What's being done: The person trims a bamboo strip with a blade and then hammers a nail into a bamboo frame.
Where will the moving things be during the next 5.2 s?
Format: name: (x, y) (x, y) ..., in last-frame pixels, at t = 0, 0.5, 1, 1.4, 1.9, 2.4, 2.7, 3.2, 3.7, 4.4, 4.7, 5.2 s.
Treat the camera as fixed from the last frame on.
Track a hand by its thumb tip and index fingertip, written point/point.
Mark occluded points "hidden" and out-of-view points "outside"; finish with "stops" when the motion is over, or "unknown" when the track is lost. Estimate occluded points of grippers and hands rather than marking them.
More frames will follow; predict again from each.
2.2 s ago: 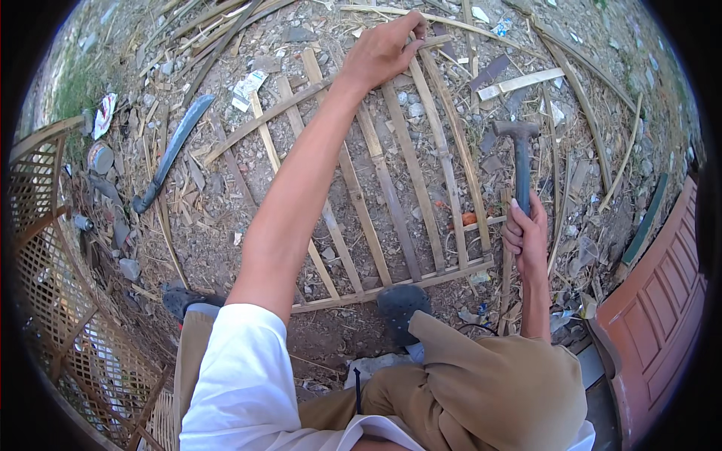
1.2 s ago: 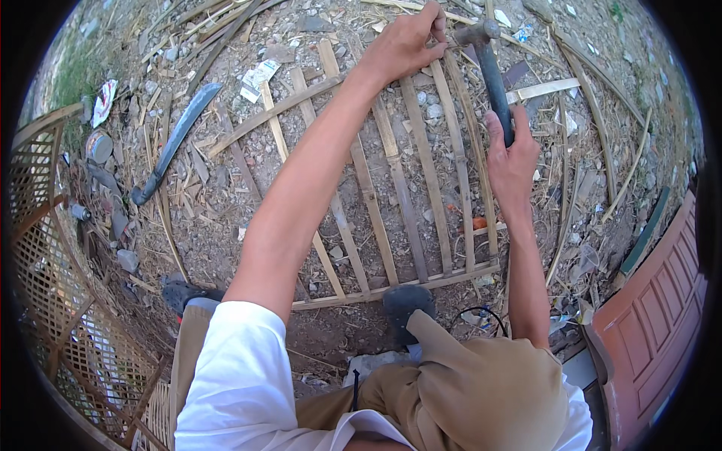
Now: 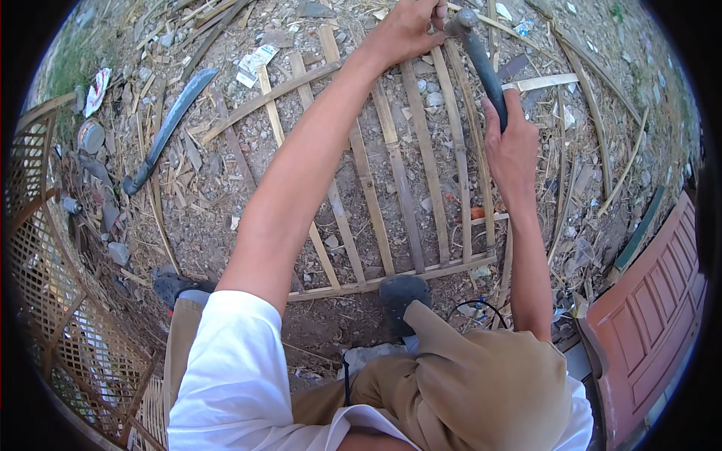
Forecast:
hammer with dark blue handle: (484, 65) (486, 64) (494, 64) (491, 63) (491, 68) (495, 67) (490, 67) (483, 67) (490, 67) (483, 79) (505, 89) (492, 62)
left hand: (449, 31)/(441, 13) (456, 28)/(441, 10) (456, 38)/(437, 3) (444, 33)/(436, 19) (447, 31)/(441, 24) (448, 33)/(442, 26) (450, 38)/(444, 27) (450, 44)/(446, 27) (449, 38)/(444, 23) (449, 37)/(446, 27) stops
right hand: (489, 101)/(501, 106) (491, 101)/(505, 104) (495, 99)/(509, 102) (496, 100)/(509, 102) (495, 101)/(508, 106) (495, 102)/(507, 107) (492, 102)/(504, 107) (486, 101)/(497, 103) (492, 100)/(501, 106) (480, 102)/(479, 108) (502, 105)/(493, 108) (494, 91)/(501, 97)

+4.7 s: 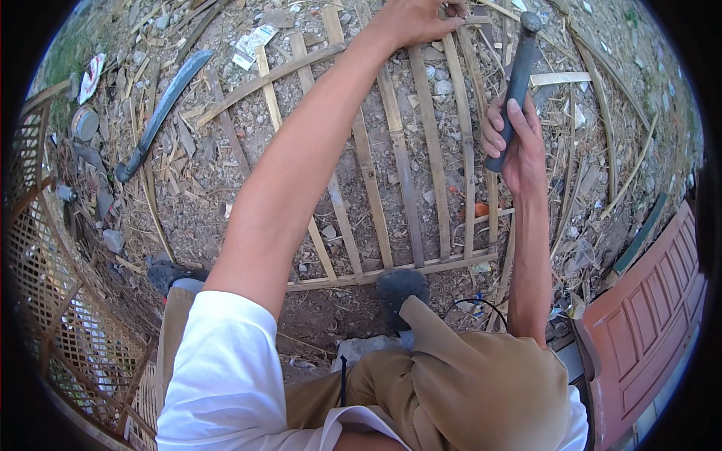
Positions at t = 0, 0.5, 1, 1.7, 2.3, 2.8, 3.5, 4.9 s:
hammer with dark blue handle: (518, 81) (504, 53) (507, 75) (500, 59) (503, 52) (497, 46) (497, 49) (493, 70)
long thin bamboo strip: (331, 51) (330, 51) (331, 50) (326, 52) (327, 52) (326, 50) (329, 51) (350, 40)
left hand: (463, 21)/(457, 12) (460, 20)/(463, 12) (461, 20)/(460, 12) (462, 21)/(460, 14) (464, 20)/(460, 12) (464, 20)/(461, 10) (461, 20)/(460, 12) (458, 36)/(459, 34)
right hand: (515, 98)/(504, 100) (505, 82)/(511, 89) (511, 90)/(495, 79) (504, 84)/(505, 95) (505, 78)/(512, 90) (502, 72)/(509, 85) (499, 72)/(502, 89) (471, 103)/(494, 112)

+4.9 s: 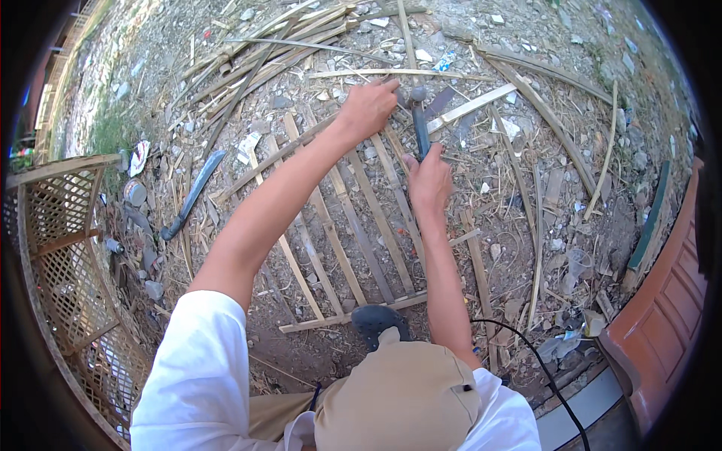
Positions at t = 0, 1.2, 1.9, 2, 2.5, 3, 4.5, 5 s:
long thin bamboo strip: (307, 135) (390, 100) (238, 202) (240, 203) (266, 177) (295, 149) stops
left hand: (384, 108)/(385, 106) (362, 97)/(353, 95) (380, 97)/(380, 96) (382, 97)/(382, 95) (384, 99)/(386, 90) (386, 78)/(377, 73) (389, 103)/(399, 96) (391, 99)/(396, 96)
right hand: (409, 158)/(432, 158) (400, 151)/(421, 149) (402, 151)/(424, 148) (403, 151)/(424, 148) (403, 150)/(426, 147) (400, 148)/(423, 146) (413, 154)/(441, 162) (411, 155)/(439, 161)

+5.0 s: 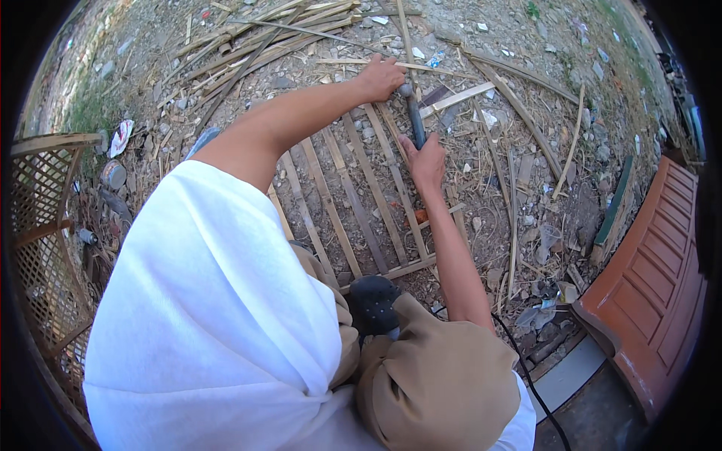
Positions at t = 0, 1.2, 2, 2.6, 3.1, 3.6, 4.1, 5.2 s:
hammer with dark blue handle: (415, 115) (419, 116) (422, 115) (416, 114) (445, 166) (436, 133) (433, 75) (375, 53)
long thin bamboo strip: (318, 119) (318, 119) (318, 119) (318, 119) (318, 119) (318, 119) (287, 130) (276, 130)
left hand: (386, 90)/(391, 87) (381, 53)/(374, 52) (360, 65)/(360, 63) (350, 82)/(350, 75) (348, 79)/(345, 77) (330, 76)/(326, 79) (330, 105)/(341, 96) (215, 182)/(214, 183)
right hand: (404, 139)/(427, 146) (405, 139)/(428, 149) (407, 131)/(427, 134) (412, 132)/(431, 138) (443, 187)/(459, 192) (441, 160)/(448, 170) (440, 102)/(453, 108) (377, 76)/(391, 73)

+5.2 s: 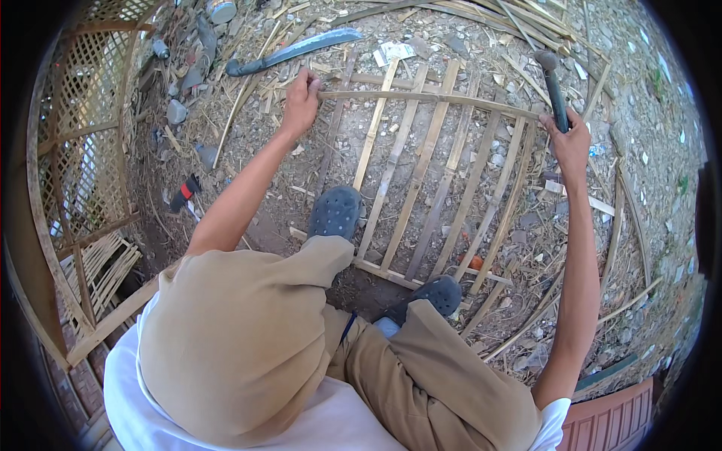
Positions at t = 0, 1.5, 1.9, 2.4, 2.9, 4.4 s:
hammer with dark blue handle: (555, 92) (558, 110) (562, 110) (562, 108) (561, 105) (569, 127)
long thin bamboo strip: (429, 97) (460, 92) (460, 91) (451, 91) (446, 91) (455, 96)
left hand: (318, 80)/(316, 81) (322, 57)/(322, 56) (323, 56)/(325, 54) (325, 53)/(325, 52) (330, 58)/(328, 48) (325, 53)/(324, 52)
right hand: (541, 114)/(554, 121) (539, 123)/(546, 135) stops

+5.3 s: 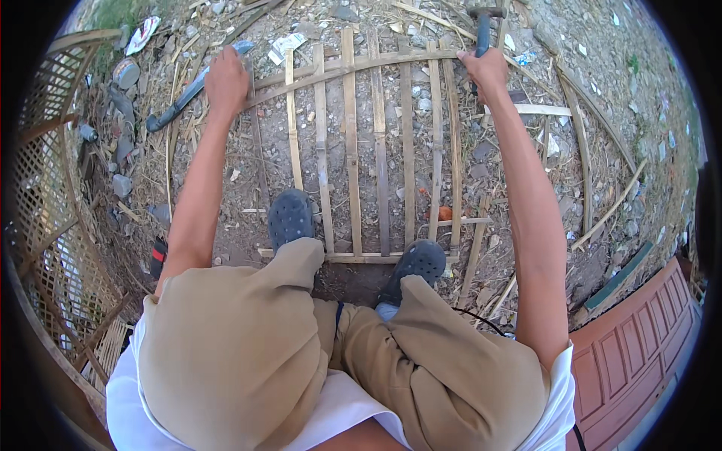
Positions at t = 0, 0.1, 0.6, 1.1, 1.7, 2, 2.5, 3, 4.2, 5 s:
left hand: (241, 59)/(238, 56) (293, 38)/(289, 36) (416, 51)/(418, 41) (441, 48)/(443, 43) (444, 51)/(447, 43) (438, 38)/(438, 32) (442, 45)/(444, 39) (443, 48)/(442, 37) (434, 36)/(429, 21) (445, 48)/(436, 37)

